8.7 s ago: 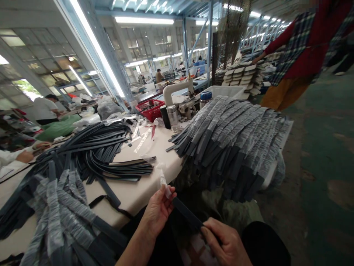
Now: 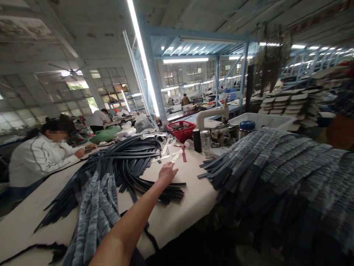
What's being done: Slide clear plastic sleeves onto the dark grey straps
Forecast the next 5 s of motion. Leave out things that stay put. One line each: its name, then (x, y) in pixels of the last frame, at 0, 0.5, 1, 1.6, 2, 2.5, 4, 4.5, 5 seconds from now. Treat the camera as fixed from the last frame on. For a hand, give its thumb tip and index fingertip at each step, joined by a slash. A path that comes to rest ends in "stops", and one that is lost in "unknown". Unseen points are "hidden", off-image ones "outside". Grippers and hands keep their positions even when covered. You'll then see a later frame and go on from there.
dark grey strap: hidden hidden (227, 257) outside outside outside hidden hidden (218, 220)
clear plastic sleeve: (175, 157) (174, 162) (182, 192) (184, 192) (191, 201) (202, 204) hidden hidden (199, 198)
black fabric strip: (34, 247) (34, 247) (34, 247) (34, 247) (34, 247) (34, 247) (34, 247) outside (23, 261)
left hand: (180, 171)/(178, 169) (172, 166)/(170, 167) (180, 219)/(178, 225) (192, 220)/(182, 226) (193, 223)/(193, 230) (204, 225)/(201, 227) (117, 223)/(121, 220) (35, 249)/(17, 258) (97, 193)/(98, 204)

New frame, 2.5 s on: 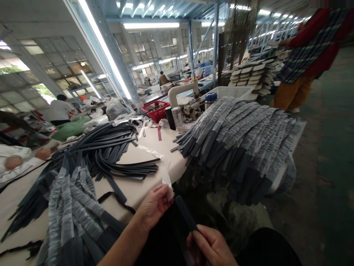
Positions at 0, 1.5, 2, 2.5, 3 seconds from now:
dark grey strap: (192, 225) hidden hidden (179, 178) (188, 179)
clear plastic sleeve: (165, 170) hidden hidden (165, 165) (175, 159)
black fabric strip: (19, 249) (19, 249) outside outside hidden
left hand: (170, 185)/(169, 188) (89, 205)/(96, 202) (8, 252)/outside (58, 185)/(64, 195) (188, 202)/(187, 207)

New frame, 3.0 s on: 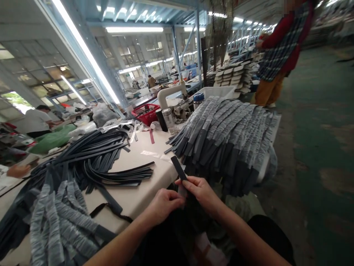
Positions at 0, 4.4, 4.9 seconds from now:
dark grey strap: (184, 179) (189, 199) (182, 195)
clear plastic sleeve: (169, 161) (174, 179) (180, 191)
left hand: (186, 202)/(185, 207) (192, 201)/(203, 203) (165, 162)/(171, 164)

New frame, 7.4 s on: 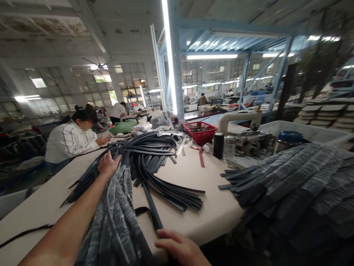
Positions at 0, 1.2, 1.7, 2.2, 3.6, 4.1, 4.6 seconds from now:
bunch of clear plastic sleeves: (181, 142) (189, 140) (193, 142) (203, 157) (194, 160) stops
bunch of clear plastic sleeves: (168, 134) (168, 134) (168, 134) hidden (156, 152) (161, 171) (185, 182)
left hand: (120, 155)/(110, 152) (193, 145)/(183, 140) (189, 143)/(187, 142) (193, 167)/(191, 161) (155, 142)/(151, 147) (166, 136)/(161, 145) (197, 185)/(193, 186)

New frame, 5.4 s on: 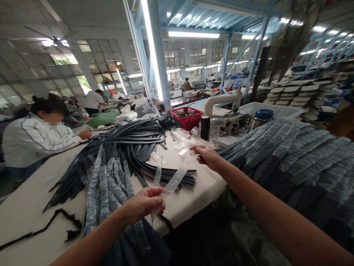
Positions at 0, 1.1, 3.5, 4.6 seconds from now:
clear plastic sleeve: (176, 180) (167, 175) (174, 180) (177, 178)
dark grey strap: (141, 180) (141, 180) hidden (196, 209)
left hand: (165, 201)/(169, 194) (150, 196)/(157, 194) (170, 170)/(173, 173) (169, 175)/(173, 175)
right hand: (192, 146)/(190, 149) (185, 143)/(184, 148) unknown

